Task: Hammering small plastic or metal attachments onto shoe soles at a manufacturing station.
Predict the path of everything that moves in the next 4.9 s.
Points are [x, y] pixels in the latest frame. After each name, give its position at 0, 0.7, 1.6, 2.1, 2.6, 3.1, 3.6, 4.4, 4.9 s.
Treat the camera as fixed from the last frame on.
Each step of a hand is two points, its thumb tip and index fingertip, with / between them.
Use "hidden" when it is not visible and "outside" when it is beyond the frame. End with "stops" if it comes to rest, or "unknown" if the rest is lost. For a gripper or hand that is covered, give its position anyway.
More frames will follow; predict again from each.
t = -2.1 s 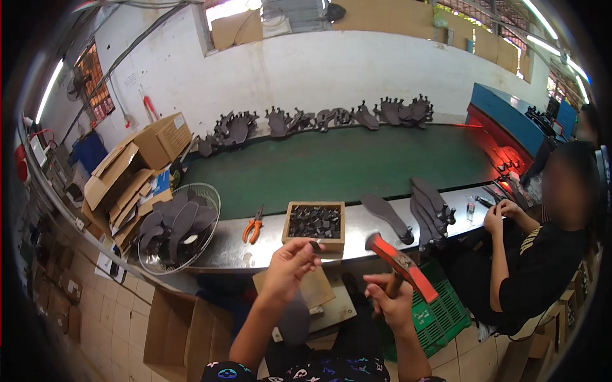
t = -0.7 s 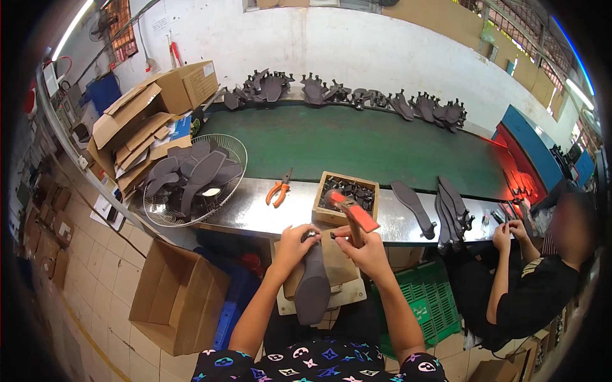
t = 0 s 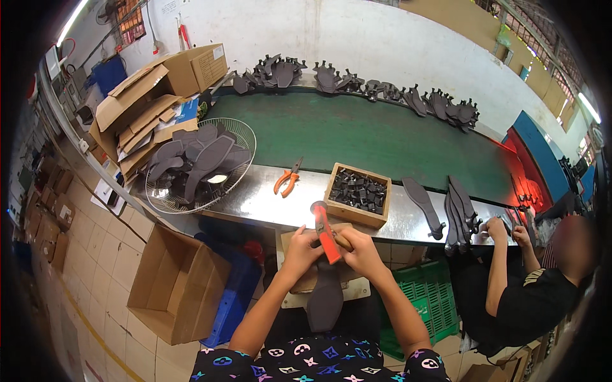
red-headed hammer with wooden handle: [328, 236] [348, 240] [350, 259] [363, 244] [318, 261] [324, 264] [324, 264] [356, 282] [368, 288]
dark gray shoe sole: [325, 289] [325, 287] [326, 290] [327, 286] [333, 350] [341, 351] [229, 154] [208, 161] [208, 161]
dark gray shoe sole: [423, 204] [423, 204] [423, 204] [423, 204] [423, 204] [423, 204] [423, 204] [325, 239] [328, 254]
small black heel tip: [335, 235] [327, 240] [326, 239] [326, 239] [344, 311] [353, 315] hidden hidden hidden
left hand: [327, 246]/[327, 236] [326, 247]/[329, 236] [327, 259]/[297, 215] [326, 257]/[324, 234] [342, 329]/[340, 329] [352, 333]/[357, 350] [174, 197]/[168, 192] [335, 248]/[326, 223] [316, 224]/[318, 217]
right hand: [334, 246]/[332, 233] [354, 268]/[358, 246] [350, 277]/[354, 249] [362, 270]/[363, 247] [334, 281]/[326, 268] [372, 314]/[337, 327] [405, 262]/[393, 257] [361, 256]/[343, 245] [368, 308]/[378, 314]

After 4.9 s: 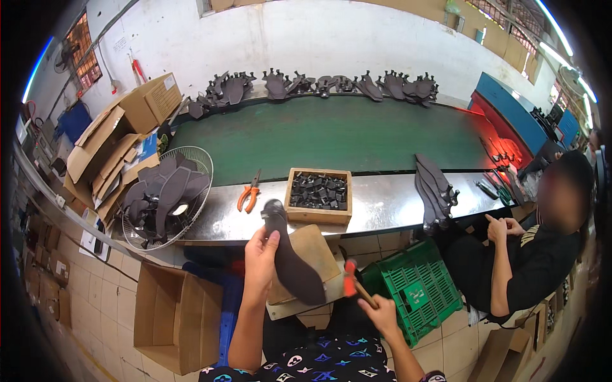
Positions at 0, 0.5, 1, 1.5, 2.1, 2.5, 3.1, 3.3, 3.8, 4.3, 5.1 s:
red-headed hammer with wooden handle: [355, 285] [399, 294] [389, 259] [392, 246] [318, 204] [306, 228] [305, 236] [325, 226] [311, 258] [325, 254] [293, 271]
dark gray shoe sole: [290, 263] [301, 264] [301, 264] [301, 264] [299, 274] [314, 290] [311, 295] [312, 292] [313, 294] [313, 295] [306, 373]
small black heel tip: hidden hidden [312, 199] [334, 267] [296, 223] [294, 243] [296, 247] [297, 246] [296, 249] [296, 249] [338, 343]
left hand: [278, 234]/[280, 226] [285, 195]/[286, 189] [307, 199]/[305, 202] [330, 274]/[329, 272] [296, 228]/[289, 216] [299, 251]/[296, 241] [299, 253]/[296, 242] [301, 253]/[299, 243] [302, 261]/[282, 230] [298, 257]/[294, 245] [325, 357]/[343, 365]
right hand: [358, 304]/[370, 308] [383, 295]/[386, 307] [364, 270]/[367, 276] [339, 274]/[342, 260] [303, 227]/[304, 221] [301, 244]/[302, 236] [309, 251]/[307, 240] [323, 258]/[324, 242] [318, 272]/[317, 249] [328, 276]/[324, 248] [340, 352]/[323, 338]

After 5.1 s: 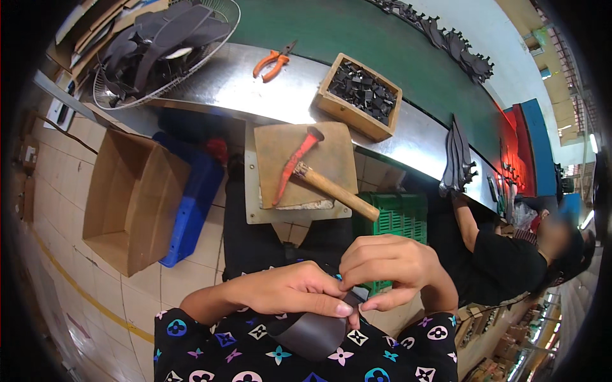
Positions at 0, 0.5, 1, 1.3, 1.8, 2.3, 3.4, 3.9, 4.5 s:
red-headed hammer with wooden handle: [308, 173] [308, 173] [308, 173] [308, 173] [308, 173] hidden hidden [356, 223] [378, 229]
dark gray shoe sole: [316, 329] [305, 344] [315, 322] [314, 315] [203, 36] [174, 38] stops
dark gray shoe sole: [462, 150] [462, 150] [462, 150] [462, 150] [462, 150] [462, 150] [361, 142] [309, 206] [312, 196]
small black heel tip: [359, 293] [356, 321] [330, 261] [329, 256] [102, 36] hidden hidden hidden hidden
left hand: [346, 313]/[356, 322] [337, 335]/[338, 342] [325, 289]/[332, 289] [329, 274]/[338, 281] [123, 31]/[112, 40] [378, 111]/[402, 86] [337, 125]/[334, 84] [308, 156]/[305, 117] [345, 71]/[349, 64]
right hand: [360, 306]/[347, 284] [352, 332]/[346, 304] [362, 272]/[324, 228] [378, 235]/[328, 219] [371, 197]/[355, 197] [301, 181]/[296, 142] [386, 157]/[357, 112] [359, 245]/[365, 249] [372, 240]/[381, 227]

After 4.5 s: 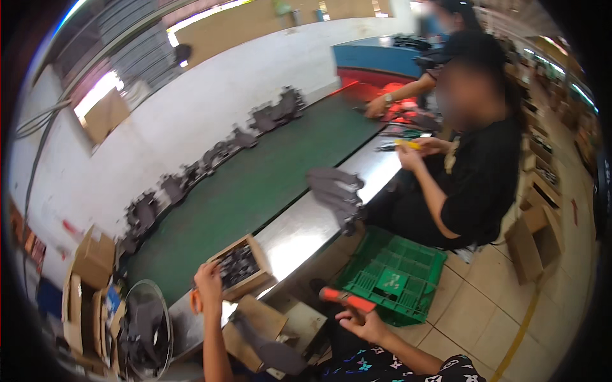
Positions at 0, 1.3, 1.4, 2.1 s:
red-headed hammer with wooden handle: [350, 303] [268, 286] [263, 284] [240, 320]
dark gray shoe sole: [265, 348] [265, 348] [265, 348] [285, 346]
left hand: [218, 267]/[216, 260] [241, 333]/[218, 320] [237, 328]/[216, 317] [249, 322]/[236, 315]
right hand: [341, 321]/[340, 306] [265, 334]/[262, 328] [263, 331]/[260, 325] [247, 322]/[238, 317]

